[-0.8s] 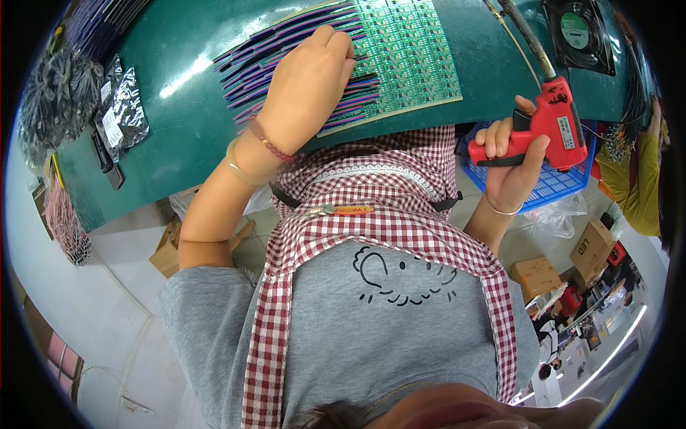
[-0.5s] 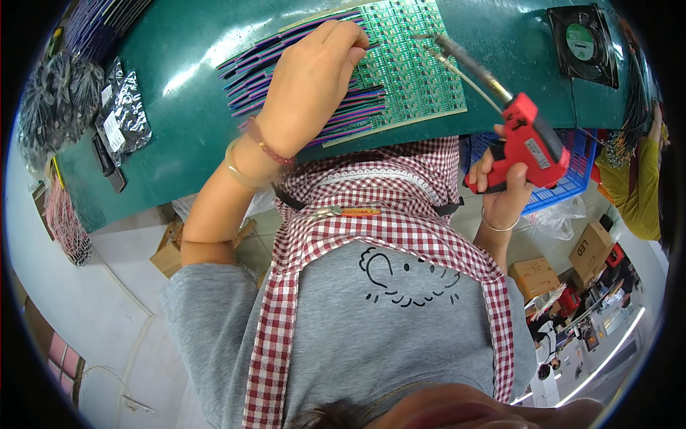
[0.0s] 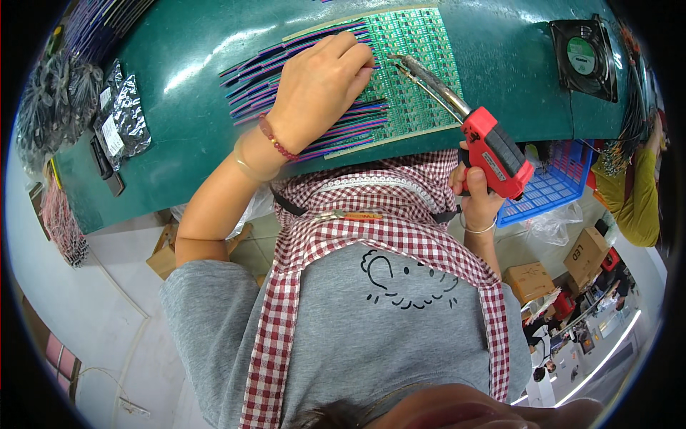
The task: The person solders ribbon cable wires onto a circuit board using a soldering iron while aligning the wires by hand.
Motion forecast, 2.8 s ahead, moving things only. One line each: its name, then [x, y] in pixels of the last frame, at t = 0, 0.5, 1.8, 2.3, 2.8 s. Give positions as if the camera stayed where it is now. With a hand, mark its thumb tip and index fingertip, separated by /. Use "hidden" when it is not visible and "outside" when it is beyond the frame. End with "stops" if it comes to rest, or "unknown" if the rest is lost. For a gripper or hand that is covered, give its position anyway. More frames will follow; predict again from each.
red soldering gun: [488, 142] [478, 150] [484, 159] [480, 159] [485, 162]
right hand: [471, 168]/[467, 141] [458, 174]/[460, 155] [460, 184]/[462, 152] [453, 182]/[454, 166] [459, 185]/[463, 159]

